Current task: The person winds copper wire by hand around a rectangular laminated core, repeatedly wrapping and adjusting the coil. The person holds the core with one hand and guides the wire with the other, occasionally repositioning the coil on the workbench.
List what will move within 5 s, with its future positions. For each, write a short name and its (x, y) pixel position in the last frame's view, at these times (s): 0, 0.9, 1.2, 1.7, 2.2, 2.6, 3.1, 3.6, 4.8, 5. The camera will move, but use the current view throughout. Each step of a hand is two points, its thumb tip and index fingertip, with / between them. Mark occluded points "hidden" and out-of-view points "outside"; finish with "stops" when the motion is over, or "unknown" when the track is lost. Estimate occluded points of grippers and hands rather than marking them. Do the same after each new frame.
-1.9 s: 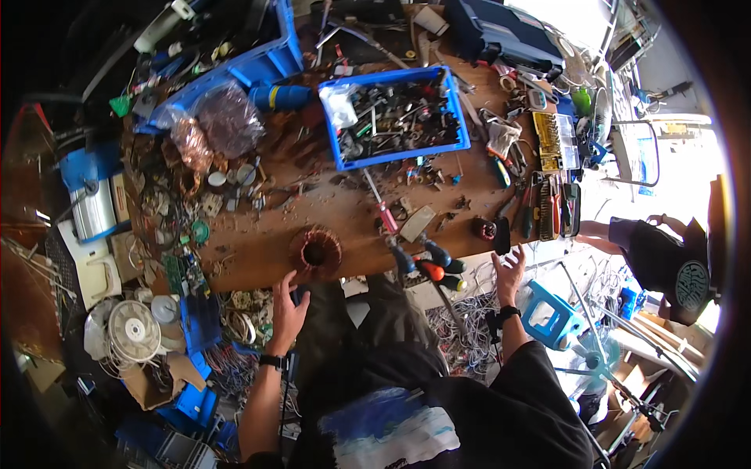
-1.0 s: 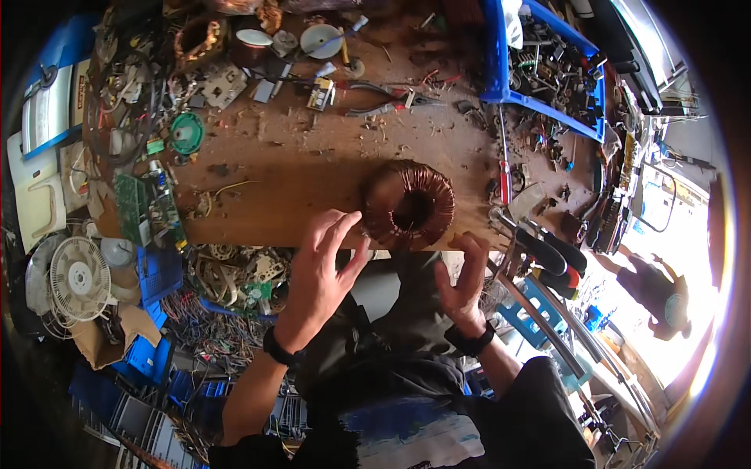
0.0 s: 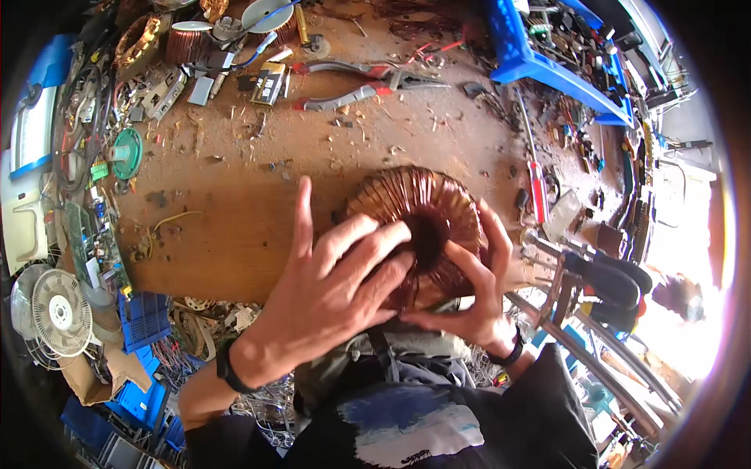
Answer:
copper-wound toroidal core: (417, 234) (410, 254) (408, 262) (402, 263) (392, 266) (392, 267) (380, 278) (377, 305) (397, 318) (397, 318)
loose strand of copper wire: hidden hidden hidden hidden hidden hidden hidden (284, 225) (459, 249) (484, 404)
left hand: (392, 310)/(403, 256) (399, 288)/(393, 254) (390, 268)/(392, 248) (364, 279)/(358, 267) (347, 290)/(344, 275) (342, 296)/(340, 282) (346, 300)/(344, 291) (337, 265)/(323, 264) (337, 250)/(337, 231) (387, 322)/(363, 289)
right hand: (405, 314)/(445, 242) (418, 290)/(429, 235) (434, 282)/(430, 225) (432, 282)/(427, 245) (387, 298)/(402, 253) (389, 291)/(400, 258) (385, 282)/(406, 227) (417, 248)/(375, 240) (517, 247)/(503, 194) (474, 410)/(551, 381)

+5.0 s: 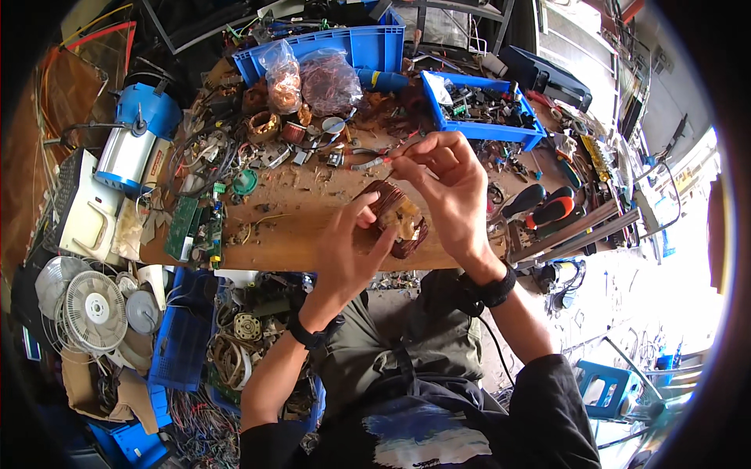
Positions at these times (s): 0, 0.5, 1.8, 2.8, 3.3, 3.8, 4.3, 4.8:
copper-wound toroidal core: (395, 218) (386, 215) (388, 220) (388, 220) (389, 219) (390, 219) (390, 219) (391, 235)
loose strand of copper wire: (397, 154) (341, 242) (412, 163) (374, 156) (316, 201) (371, 184) (403, 175) (404, 149)
left hand: (389, 224)/(375, 199) (325, 242)/(333, 245) (358, 215)/(339, 188) (306, 209)/(313, 226) (301, 223)/(294, 200) (240, 234)/(280, 253) (311, 227)/(337, 245) (312, 222)/(273, 187)
right hand: (400, 164)/(417, 150) (382, 234)/(404, 191) (420, 128)/(410, 123) (420, 153)/(423, 137) (354, 229)/(329, 198) (414, 209)/(404, 198) (422, 197)/(407, 201) (402, 138)/(432, 97)

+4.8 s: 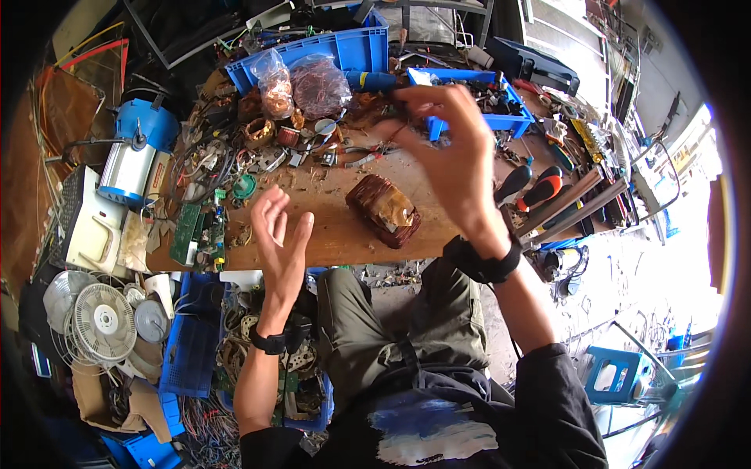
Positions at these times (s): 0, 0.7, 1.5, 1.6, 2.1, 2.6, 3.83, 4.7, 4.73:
loose strand of copper wire: (385, 141) (353, 132) (278, 178) (274, 209) (318, 233) (372, 139) (334, 206) (304, 96) (296, 96)
left hand: (309, 217)/(271, 187) (281, 168)/(317, 186) (253, 225)/(276, 236) (241, 226)/(267, 237) (264, 238)/(279, 245) (364, 203)/(350, 178) (292, 185)/(306, 196) (214, 175)/(233, 202) (199, 178)/(221, 205)
right hand: (382, 130)/(406, 91) (403, 167)/(395, 162) (328, 198)/(302, 160) (375, 174)/(365, 130) (404, 186)/(397, 186) (388, 135)/(380, 115) (435, 133)/(421, 144) (409, 111)/(405, 114) (409, 120)/(405, 126)

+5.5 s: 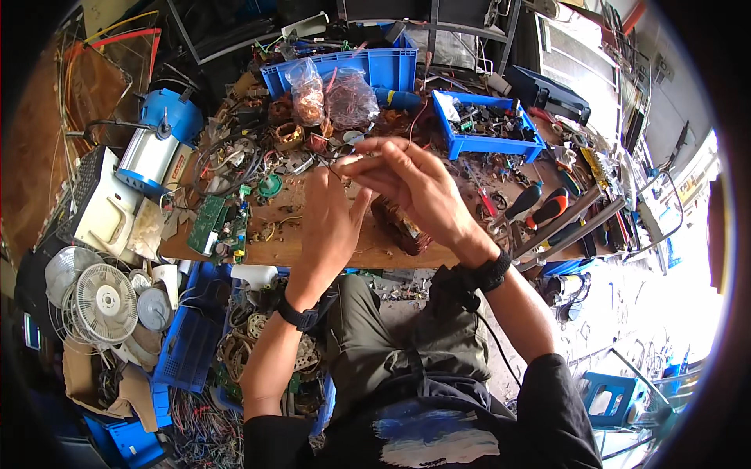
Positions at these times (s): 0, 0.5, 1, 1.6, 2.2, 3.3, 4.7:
loose strand of copper wire: (332, 158) (343, 177) (338, 175) (321, 240) (377, 250) (415, 185) (357, 213)
left hand: (363, 185)/(352, 161) (352, 197)/(349, 187) (338, 186)/(344, 158) (284, 189)/(299, 216) (362, 248)/(357, 254) (393, 229)/(389, 235) (374, 248)/(367, 210)
right hand: (393, 142)/(360, 148) (380, 230)/(359, 140) (356, 212)/(354, 198) (338, 276)/(343, 255) (415, 220)/(424, 198) (429, 214)/(418, 214) (378, 190)/(354, 199)

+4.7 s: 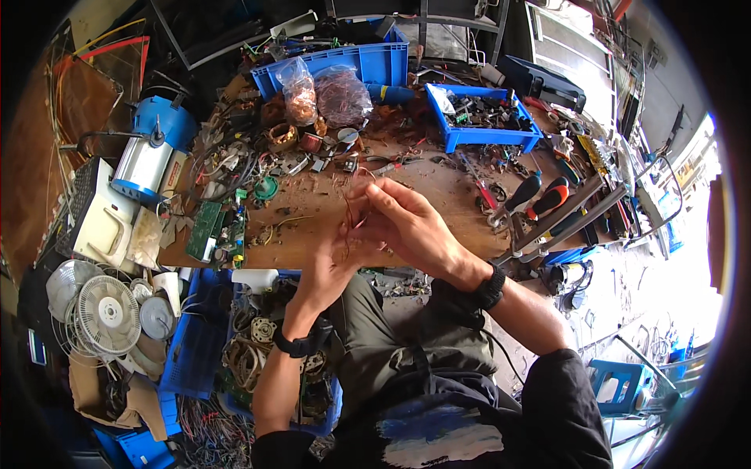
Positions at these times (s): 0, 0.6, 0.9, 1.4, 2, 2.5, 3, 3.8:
loose strand of copper wire: (353, 211) (346, 244) (355, 229) (365, 231) (379, 258) (382, 252) (372, 252) (366, 249)
left hand: (373, 246)/(363, 208) (355, 253)/(369, 267) (346, 238)/(361, 259) (373, 231)/(385, 249) (366, 269)/(376, 251) (395, 258)/(380, 263) (381, 255)/(364, 245) (378, 235)/(371, 224)
right hand: (373, 187)/(349, 197) (383, 224)/(388, 213) (421, 191)/(416, 196) (421, 200)/(412, 202) (419, 201)/(411, 201) (422, 197)/(408, 196) (412, 238)/(401, 218) (380, 246)/(375, 224)

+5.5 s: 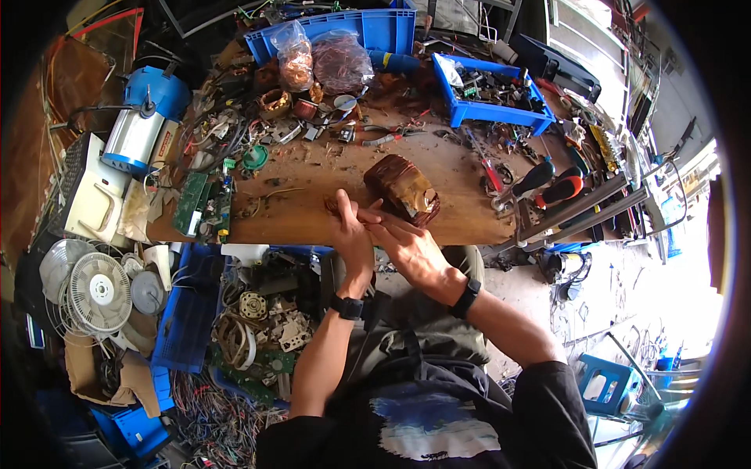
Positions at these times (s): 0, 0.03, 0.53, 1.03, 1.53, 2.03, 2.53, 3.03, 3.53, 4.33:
loose strand of copper wire: (340, 211) (341, 210) (386, 228) (379, 223) (391, 188) (410, 135) (344, 234) (372, 222) (380, 214) (350, 200)
left hand: (338, 193)/(365, 218) (337, 191)/(364, 220) (386, 217)/(378, 222) (381, 210)/(382, 201) (383, 205)/(385, 212) (345, 204)/(344, 183) (345, 245)/(342, 225) (366, 230)/(366, 212) (390, 213)/(391, 201) (360, 228)/(336, 183)
right hand: (387, 245)/(369, 219) (386, 245)/(369, 219) (440, 184)/(443, 167) (417, 177)/(404, 177) (417, 180)/(408, 178) (430, 123)/(433, 94) (369, 231)/(364, 219) (426, 180)/(414, 173) (424, 166)/(426, 156) (358, 203)/(359, 174)

